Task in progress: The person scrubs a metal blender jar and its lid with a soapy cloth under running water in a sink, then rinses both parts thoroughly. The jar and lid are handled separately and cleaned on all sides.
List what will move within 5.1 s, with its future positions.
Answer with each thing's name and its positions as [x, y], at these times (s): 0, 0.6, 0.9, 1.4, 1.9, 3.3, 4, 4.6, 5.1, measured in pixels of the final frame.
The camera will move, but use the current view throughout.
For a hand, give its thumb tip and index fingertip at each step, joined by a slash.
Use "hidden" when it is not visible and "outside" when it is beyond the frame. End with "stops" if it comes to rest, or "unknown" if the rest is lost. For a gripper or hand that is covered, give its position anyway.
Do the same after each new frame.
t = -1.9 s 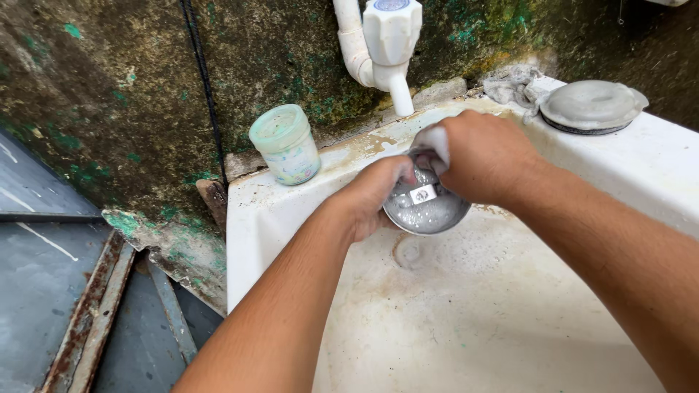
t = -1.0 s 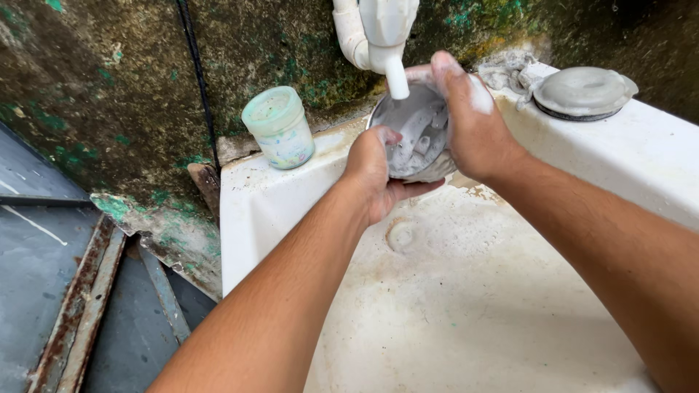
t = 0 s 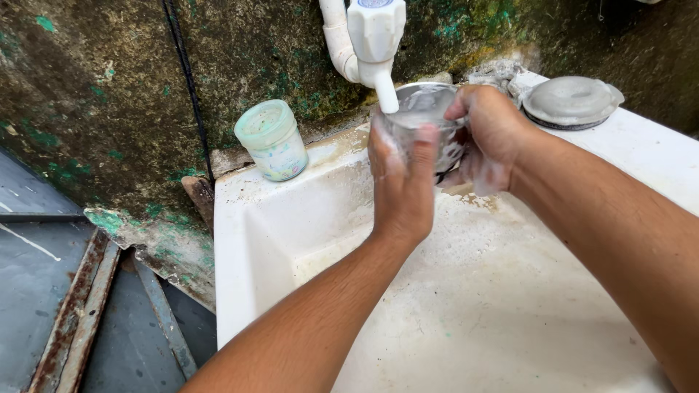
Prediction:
metal blender jar: [428, 133] [417, 136] [413, 138] [419, 148] [420, 140] [435, 162] [443, 195] [428, 195] [438, 199]
left hand: [423, 129]/[376, 108] [380, 136]/[403, 146] [378, 137]/[396, 151] [389, 151]/[392, 142] [391, 138]/[411, 159] [404, 154]/[397, 163] [415, 177]/[411, 168] [400, 199]/[396, 203] [406, 192]/[405, 202]
right hand: [449, 112]/[439, 120] [432, 116]/[425, 131] [431, 121]/[426, 138] [436, 130]/[438, 153] [438, 114]/[436, 136] [453, 160]/[441, 157] [452, 185]/[432, 189] [453, 185]/[438, 181] [452, 180]/[443, 173]

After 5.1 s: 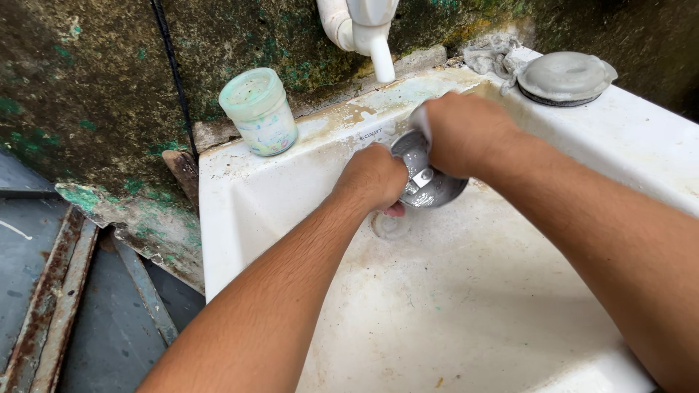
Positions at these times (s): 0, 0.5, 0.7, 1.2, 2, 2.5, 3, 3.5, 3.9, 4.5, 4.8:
metal blender jar: [427, 175] [420, 169] [430, 173] [434, 198] [420, 180] [432, 192] [414, 177] [404, 154] [391, 149] [398, 157] [408, 159]
white plastic tap knob: [372, 10] [372, 10] [372, 10] [372, 10] [372, 10] [372, 10] [372, 10] [372, 10] [372, 10] outside outside
left hand: [395, 167]/[393, 178] [392, 173]/[387, 176] [394, 177]/[388, 182] [404, 182]/[396, 190] [396, 182]/[391, 189] [399, 182]/[389, 189] [381, 167]/[385, 159] [383, 137]/[383, 155] [357, 120]/[385, 139] [370, 128]/[388, 150] [382, 128]/[397, 153]
right hand: [442, 155]/[432, 148] [450, 166]/[447, 152] [475, 183]/[465, 169] [451, 173]/[445, 168] [463, 190]/[462, 191] [463, 183]/[454, 183] [443, 169]/[425, 159] [440, 132]/[414, 130] outside outside outside

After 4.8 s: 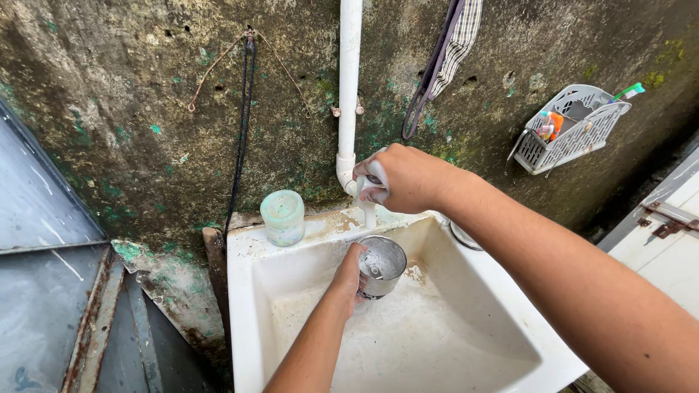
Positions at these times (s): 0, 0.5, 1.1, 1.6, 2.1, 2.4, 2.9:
metal blender jar: [379, 267] [382, 268] [385, 269] [379, 270] [369, 278] [365, 283] [364, 278]
left hand: [366, 247]/[373, 259] [367, 251]/[376, 264] [369, 251]/[378, 264] [365, 247]/[382, 261] [334, 232]/[360, 249] [337, 232]/[363, 249] [339, 239]/[362, 248]
right hand: [366, 200]/[357, 183] [366, 198]/[358, 184] [370, 200]/[355, 183] [390, 305]/[389, 283] [388, 297]/[386, 291] [386, 297]/[384, 294] [377, 293]/[374, 289]

